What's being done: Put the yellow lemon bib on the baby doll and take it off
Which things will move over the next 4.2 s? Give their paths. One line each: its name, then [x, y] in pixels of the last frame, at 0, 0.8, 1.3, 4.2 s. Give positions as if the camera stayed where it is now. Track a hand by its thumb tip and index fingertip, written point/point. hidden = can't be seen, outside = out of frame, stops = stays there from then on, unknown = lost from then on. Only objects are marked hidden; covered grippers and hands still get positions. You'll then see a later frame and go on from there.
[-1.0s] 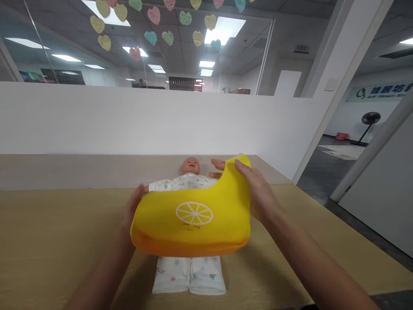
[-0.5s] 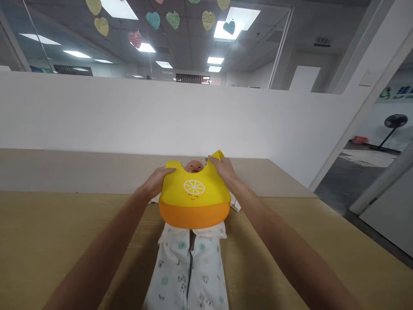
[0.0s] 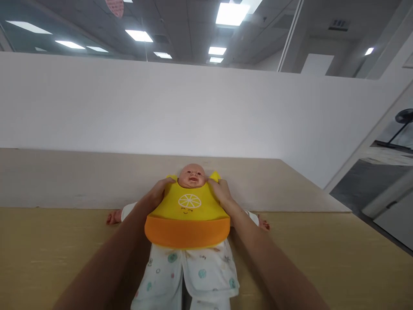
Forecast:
yellow lemon bib: [188, 213] [191, 219] [193, 225] [196, 230]
right hand: [207, 181]/[208, 185] [206, 179]/[202, 180] [197, 173]/[195, 176] unknown

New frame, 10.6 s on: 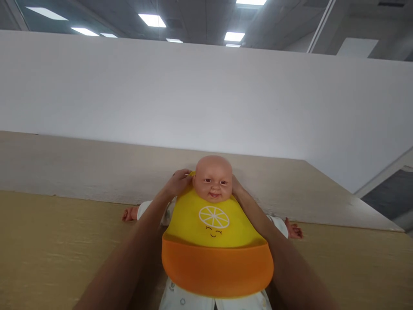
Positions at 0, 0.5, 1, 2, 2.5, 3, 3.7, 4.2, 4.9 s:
yellow lemon bib: [216, 240] [215, 240] [214, 236] [212, 231] [212, 231] [211, 230] [211, 224] stops
left hand: [194, 177]/[195, 180] [192, 179]/[199, 180] [195, 178]/[195, 182] [192, 181]/[191, 188] [192, 180]/[192, 189] [191, 181]/[193, 189] [188, 191]/[181, 177] [163, 201]/[168, 197] [143, 216]/[154, 206]
right hand: [217, 175]/[217, 180] [222, 177]/[217, 175] [221, 182]/[216, 178] [223, 186]/[215, 184] [224, 186]/[216, 185] [223, 187]/[216, 186] [234, 202]/[230, 192] [260, 210]/[252, 203] [274, 227]/[259, 215]

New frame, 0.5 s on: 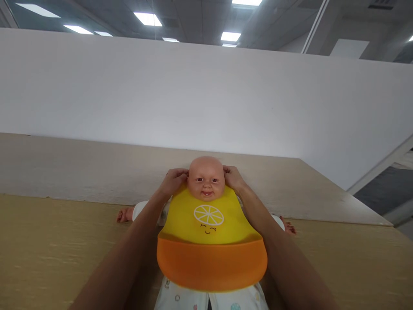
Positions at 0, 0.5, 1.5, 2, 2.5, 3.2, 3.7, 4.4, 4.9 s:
yellow lemon bib: [210, 238] [210, 234] [208, 230] [208, 229] [207, 228] [207, 222] stops
left hand: [188, 178]/[195, 179] [191, 178]/[191, 181] [188, 180]/[187, 188] [188, 179]/[188, 189] [188, 181]/[189, 189] [184, 191]/[177, 177] [159, 200]/[164, 196] [139, 216]/[150, 206] [141, 281]/[153, 253]
right hand: [218, 176]/[213, 174] [217, 181]/[213, 177] [219, 185]/[211, 183] [220, 185]/[213, 184] [220, 186]/[213, 185] [229, 201]/[226, 191] [255, 208]/[247, 201] [268, 224]/[255, 212] [271, 284]/[260, 249]

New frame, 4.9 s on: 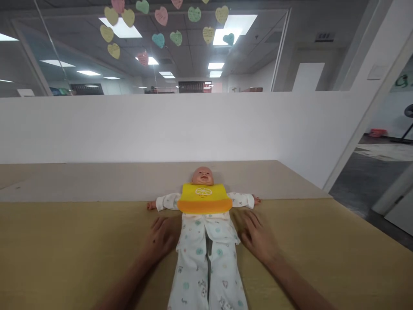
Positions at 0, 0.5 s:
left hand: [168, 236]/[173, 222] [177, 246]/[179, 235]
right hand: [246, 232]/[238, 214] [233, 244]/[232, 227]

